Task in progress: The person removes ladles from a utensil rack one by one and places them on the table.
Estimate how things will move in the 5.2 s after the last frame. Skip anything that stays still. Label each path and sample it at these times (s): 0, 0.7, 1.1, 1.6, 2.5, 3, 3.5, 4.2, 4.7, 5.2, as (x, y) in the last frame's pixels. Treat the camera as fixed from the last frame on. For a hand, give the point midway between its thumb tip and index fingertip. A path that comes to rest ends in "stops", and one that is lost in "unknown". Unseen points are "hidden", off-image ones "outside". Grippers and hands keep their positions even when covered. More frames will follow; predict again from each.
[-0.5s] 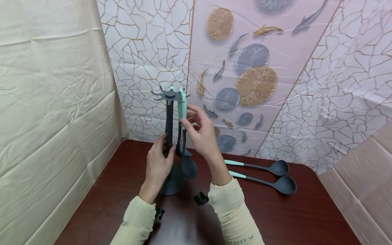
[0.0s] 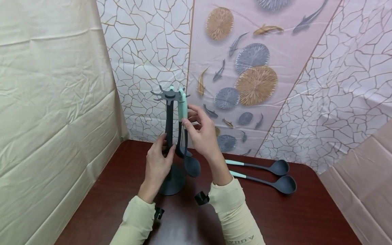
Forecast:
dark ladle with mint handle: (186, 136) (190, 134) (192, 134) (192, 133) (196, 134) (198, 134) (201, 136) (204, 136) (207, 137) (209, 139)
right hand: (187, 113) (192, 110) (192, 110) (194, 109) (197, 111) (197, 113) (199, 115) (200, 116) (202, 119) (203, 121)

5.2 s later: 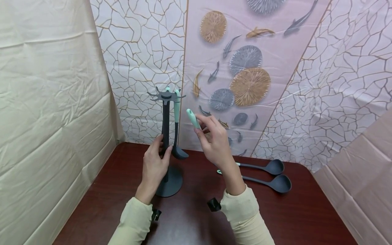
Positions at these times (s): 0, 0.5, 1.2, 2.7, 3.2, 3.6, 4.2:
dark ladle with mint handle: (205, 139) (206, 141) (210, 146) (222, 159) (225, 161) (228, 162) (234, 167)
right hand: (198, 122) (198, 125) (199, 133) (207, 147) (208, 150) (210, 153) (214, 159)

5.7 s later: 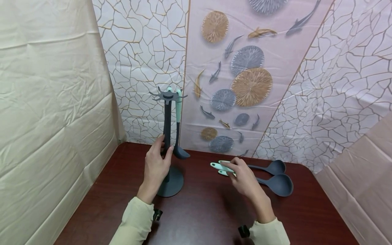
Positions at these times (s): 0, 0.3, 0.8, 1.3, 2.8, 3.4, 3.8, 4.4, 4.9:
dark ladle with mint handle: (250, 177) (252, 178) (255, 181) (257, 182) (259, 188) (260, 192) (261, 194) stops
right hand: (227, 168) (229, 169) (231, 171) (233, 174) (235, 179) (235, 183) (235, 186) (235, 188) (235, 189)

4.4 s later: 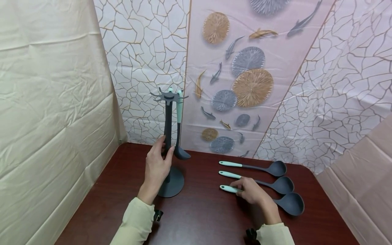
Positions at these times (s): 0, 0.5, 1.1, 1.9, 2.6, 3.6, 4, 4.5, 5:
right hand: (236, 189) (236, 190) (238, 193) (238, 192) (238, 191) (236, 177) (234, 165) (232, 162) (227, 164)

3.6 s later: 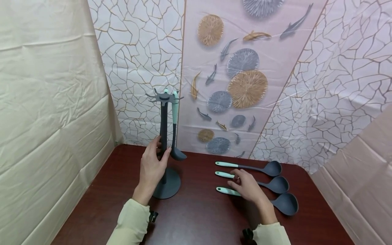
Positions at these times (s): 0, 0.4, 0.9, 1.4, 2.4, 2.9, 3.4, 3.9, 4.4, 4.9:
right hand: (232, 177) (229, 165) (228, 163) (223, 164) (212, 160) (208, 153) (203, 145) (201, 143) (198, 139) (190, 137)

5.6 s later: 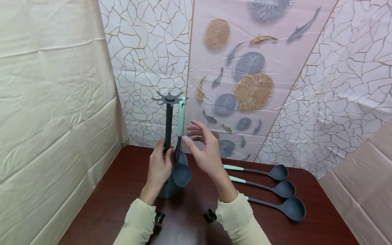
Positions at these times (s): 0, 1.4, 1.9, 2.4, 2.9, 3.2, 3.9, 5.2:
dark ladle with mint handle: (179, 140) (174, 142) (176, 141) (177, 143) (178, 144) (179, 143) (182, 144) (192, 145)
right hand: (191, 129) (183, 122) (183, 124) (183, 124) (185, 124) (185, 123) (188, 124) (194, 128)

